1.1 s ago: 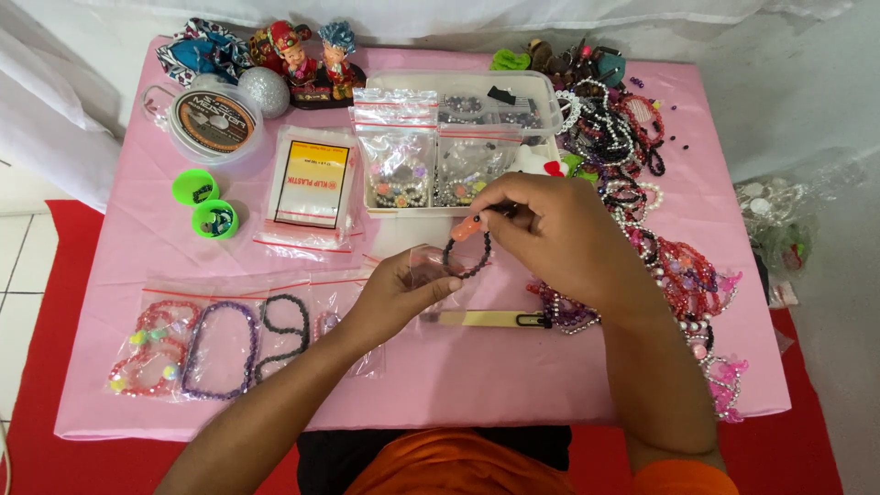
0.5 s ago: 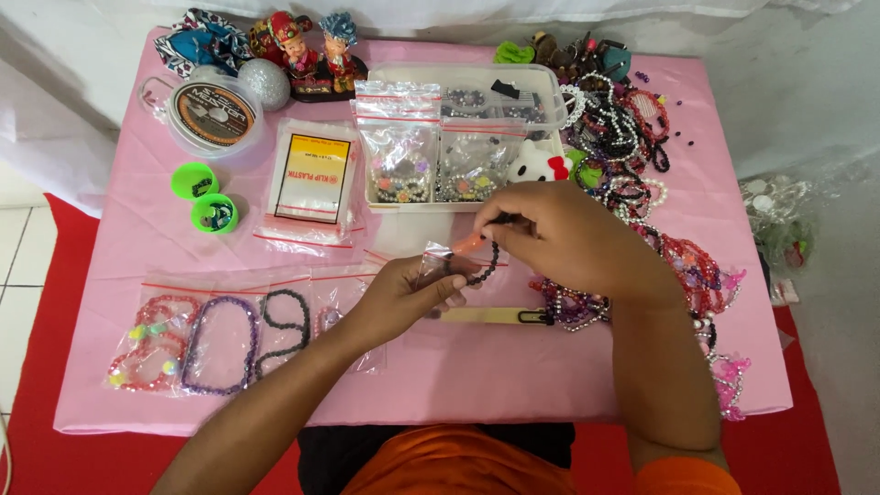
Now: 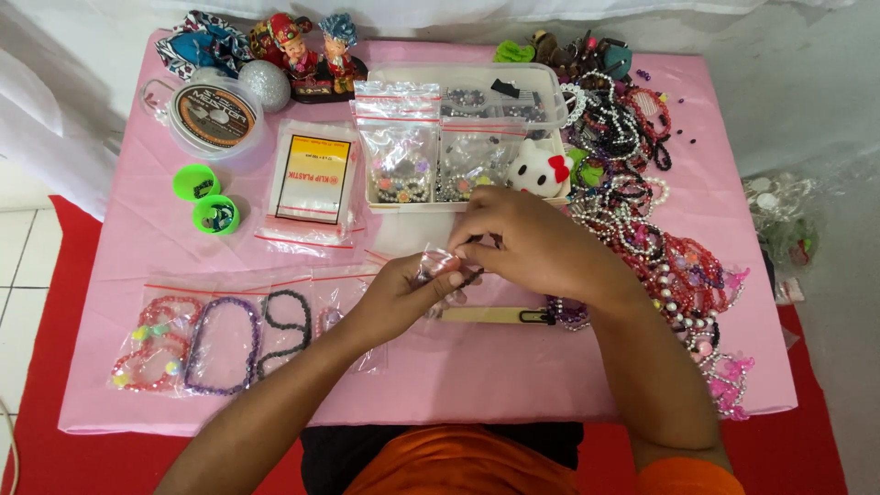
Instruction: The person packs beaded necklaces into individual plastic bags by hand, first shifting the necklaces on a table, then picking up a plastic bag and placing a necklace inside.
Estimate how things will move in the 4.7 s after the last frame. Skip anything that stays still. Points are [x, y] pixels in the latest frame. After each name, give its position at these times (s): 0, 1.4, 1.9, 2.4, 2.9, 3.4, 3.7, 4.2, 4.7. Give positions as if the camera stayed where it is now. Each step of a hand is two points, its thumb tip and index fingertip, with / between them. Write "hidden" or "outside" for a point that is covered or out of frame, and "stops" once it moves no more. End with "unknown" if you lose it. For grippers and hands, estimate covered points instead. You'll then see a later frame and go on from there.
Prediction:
black beaded bracelet with orange charm: [461, 268] [457, 282] [441, 297] [457, 252] [455, 282] [457, 284] [441, 294] [428, 290] [428, 287]
small clear zip bag: [443, 279] [455, 280] [442, 283] [459, 238] [450, 268] [453, 269] [443, 276] [433, 278] [434, 272]
left hand: [468, 276]/[472, 282] [450, 257]/[459, 282] [432, 240]/[448, 264] [450, 284]/[459, 256] [415, 238]/[423, 234] [410, 236]/[416, 239] [439, 268]/[441, 268] [450, 266]/[439, 263] [442, 266]/[432, 269]
right hand: [466, 249]/[458, 251] [473, 233]/[461, 226] [464, 252]/[456, 252] [499, 189]/[489, 191] [475, 234]/[477, 238] [471, 235]/[474, 244] [479, 230]/[459, 241] [466, 256]/[452, 256] [458, 251]/[451, 262]

